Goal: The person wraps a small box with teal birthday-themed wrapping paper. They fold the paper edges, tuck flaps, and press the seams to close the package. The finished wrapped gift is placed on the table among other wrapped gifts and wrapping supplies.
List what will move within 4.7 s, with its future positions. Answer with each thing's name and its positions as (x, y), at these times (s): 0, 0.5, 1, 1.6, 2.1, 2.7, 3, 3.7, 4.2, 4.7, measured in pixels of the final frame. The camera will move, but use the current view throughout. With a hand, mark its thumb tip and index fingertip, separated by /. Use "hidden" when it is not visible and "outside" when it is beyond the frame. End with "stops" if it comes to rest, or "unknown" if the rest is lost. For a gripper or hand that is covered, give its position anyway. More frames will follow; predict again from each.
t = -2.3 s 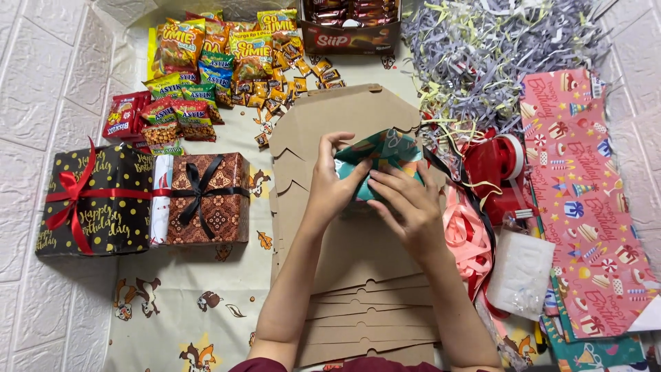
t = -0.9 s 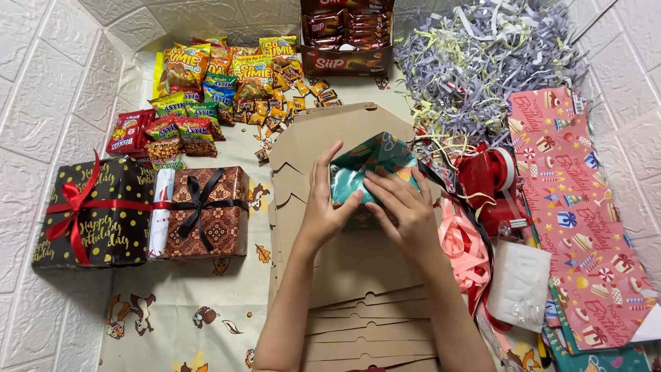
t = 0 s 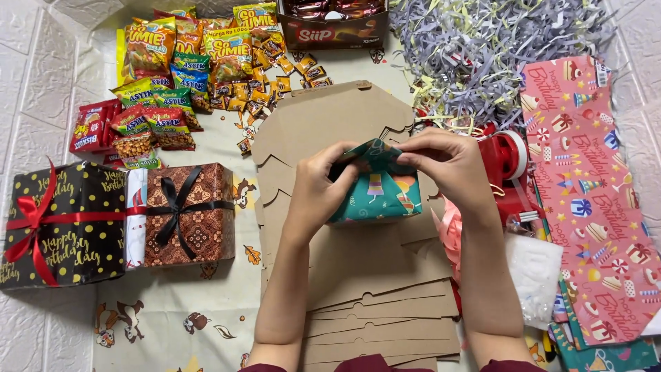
small box in teal wrapping paper: (376, 186) (376, 193) (375, 188) (375, 192) (373, 191) (373, 196) (373, 194) (369, 191) (371, 194) (369, 198)
left hand: (356, 164)/(366, 149) (387, 199)/(369, 132) (375, 182)/(369, 140) (376, 180)/(379, 157) (372, 179)/(375, 156) (369, 217)/(372, 186) (375, 227)/(368, 185) (375, 220)/(366, 191) (374, 221)/(366, 194) (344, 232)/(330, 167)
right hand: (396, 160)/(396, 149) (394, 159)/(399, 151) (399, 162)/(394, 140) (396, 160)/(393, 150) (391, 159)/(389, 154) (389, 176)/(390, 180) (402, 181)/(390, 174) (377, 216)/(371, 218) (379, 228)/(376, 218) (382, 225)/(374, 225)

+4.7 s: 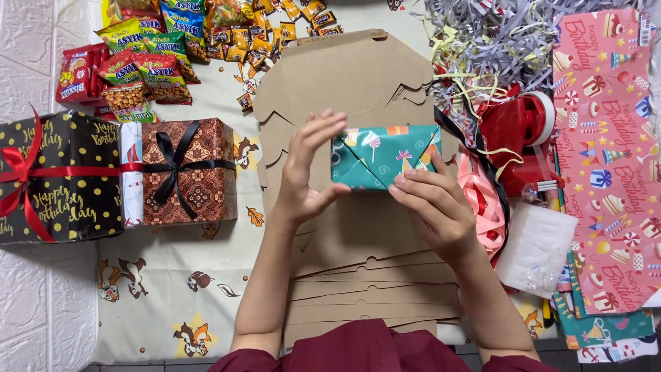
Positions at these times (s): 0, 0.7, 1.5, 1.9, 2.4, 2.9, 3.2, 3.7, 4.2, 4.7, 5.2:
left hand: (358, 194)/(344, 123) (372, 187)/(367, 140) (370, 185)/(367, 142) (367, 184)/(366, 142) (366, 184)/(365, 147) (368, 188)/(362, 139) (368, 190)/(346, 113) (377, 102)/(388, 94) (404, 110)/(405, 88) (407, 102)/(407, 82) (402, 90)/(401, 86)
right hand: (398, 189)/(390, 188) (396, 182)/(389, 186) (391, 184)/(391, 176) (387, 183)/(387, 185) (389, 185)/(389, 181) (421, 170)/(416, 156) (412, 113)/(416, 106) (405, 109)/(409, 86) (407, 105)/(406, 93) (405, 99)/(409, 93) (402, 108)/(396, 97)

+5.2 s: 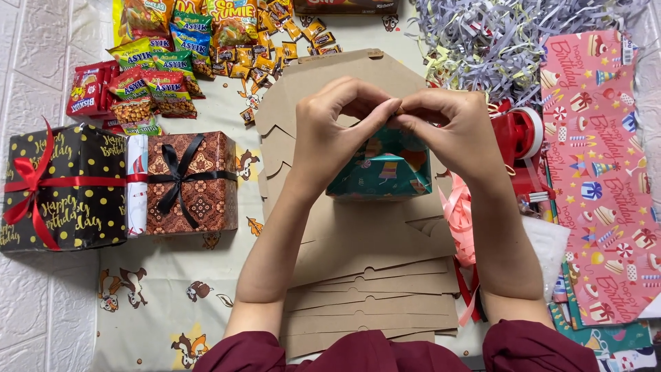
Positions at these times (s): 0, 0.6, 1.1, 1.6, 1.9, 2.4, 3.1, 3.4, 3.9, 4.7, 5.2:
left hand: (395, 104)/(394, 100) (385, 115)/(388, 86) (384, 126)/(386, 112) (378, 123)/(386, 111) (390, 125)/(388, 111) (379, 117)/(380, 101) (375, 113)/(379, 95) (374, 119)/(383, 104) (375, 121)/(384, 106) (359, 142)/(375, 130) (345, 151)/(388, 138)
right hand: (396, 121)/(390, 110) (397, 115)/(395, 107) (392, 99)/(390, 100) (419, 87)/(385, 104) (423, 96)/(410, 97) (400, 101)/(382, 68) (395, 97)/(397, 91) (396, 124)/(398, 96) (397, 130)/(399, 107) (405, 136)/(393, 127) (412, 187)/(411, 174)

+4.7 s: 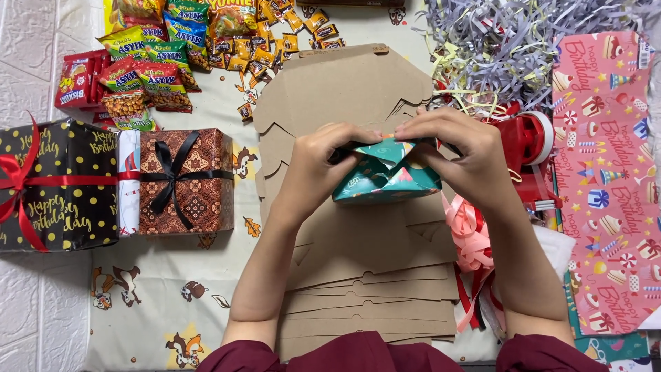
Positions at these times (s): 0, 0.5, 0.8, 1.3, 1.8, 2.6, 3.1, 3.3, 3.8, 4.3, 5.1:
small box in teal wrapping paper: (387, 169) (388, 171) (389, 179) (389, 180) (388, 180) (391, 177) (390, 179) (391, 180) (391, 174) (387, 194) (379, 207)
left hand: (361, 150)/(379, 139) (347, 160)/(393, 149) (378, 166)/(386, 171) (375, 175)/(388, 177) (387, 225)/(385, 196) (380, 189)/(377, 158) (374, 179)/(351, 149) (371, 175)/(355, 148) (365, 179)/(346, 139) (352, 256)/(353, 215) (361, 206)/(332, 163)
right hand: (411, 146)/(398, 137) (417, 202)/(416, 190) (411, 219)/(409, 218) (410, 212)/(406, 206) (411, 186)/(410, 184) (398, 174)/(409, 161) (392, 172)/(426, 137) (392, 171)/(426, 135) (365, 234)/(405, 184) (398, 249)/(417, 184) (403, 168)/(404, 163)

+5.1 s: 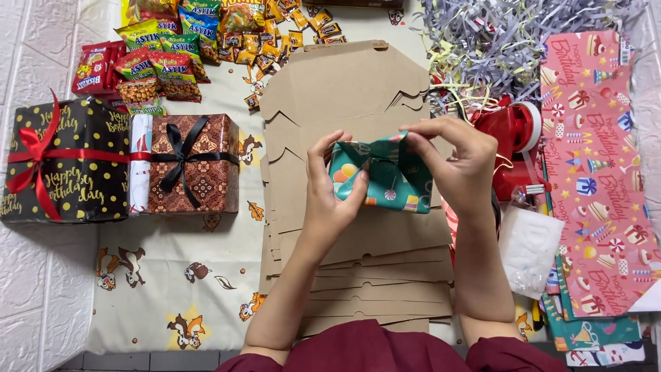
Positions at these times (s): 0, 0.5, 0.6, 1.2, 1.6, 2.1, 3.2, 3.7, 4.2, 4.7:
small box in teal wrapping paper: (380, 174) (378, 175) (378, 175) (390, 155) (390, 159) (386, 167) (390, 169) (395, 170) (387, 175) (383, 178)
left hand: (364, 175)/(338, 133) (368, 178)/(362, 163) (367, 179)/(362, 165) (387, 173)/(393, 169) (392, 181)/(392, 179) (388, 190)/(385, 193) (392, 190)/(390, 187) (388, 172)/(379, 173) (381, 163)/(380, 137) (366, 172)/(380, 153)
right hand: (403, 137)/(404, 130) (392, 169)/(384, 164) (386, 160)/(380, 153) (399, 164)/(400, 168) (404, 164)/(416, 157) (407, 184)/(421, 168) (400, 185)/(400, 184) (402, 167)/(407, 168) (399, 162)/(434, 159) (390, 168)/(379, 165)

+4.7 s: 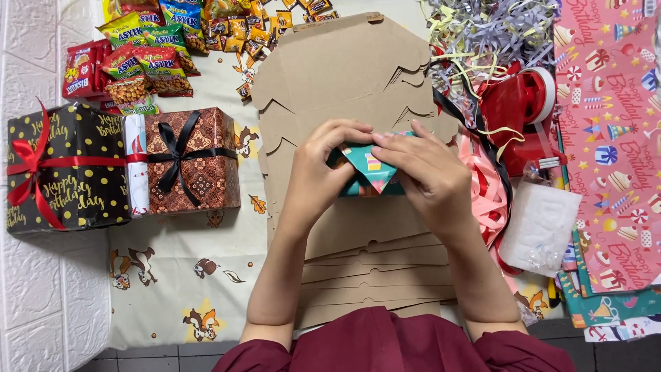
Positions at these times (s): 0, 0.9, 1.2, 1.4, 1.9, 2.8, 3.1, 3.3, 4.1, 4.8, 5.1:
small box in teal wrapping paper: (379, 165) (378, 167) (379, 165) (380, 164) (380, 169) (379, 171) (378, 168) (379, 165) (374, 119) (369, 123) (367, 123)
left hand: (361, 160)/(375, 139) (375, 203)/(368, 155) (374, 196)/(365, 159) (375, 198)/(367, 157) (372, 201)/(348, 135) (359, 193)/(335, 133) (355, 190)/(334, 131) (357, 188)/(334, 131) (361, 143)/(365, 122) (356, 142)/(361, 123) (355, 142)/(360, 123)
right hand: (385, 154)/(373, 153) (382, 158)/(372, 158) (373, 177)/(359, 175) (375, 182)/(362, 179) (381, 182)/(361, 183) (376, 197)/(372, 197) (378, 206)/(370, 191) (381, 210)/(373, 193) (380, 153)/(373, 140) (372, 133)/(368, 141) (367, 136)/(365, 143)

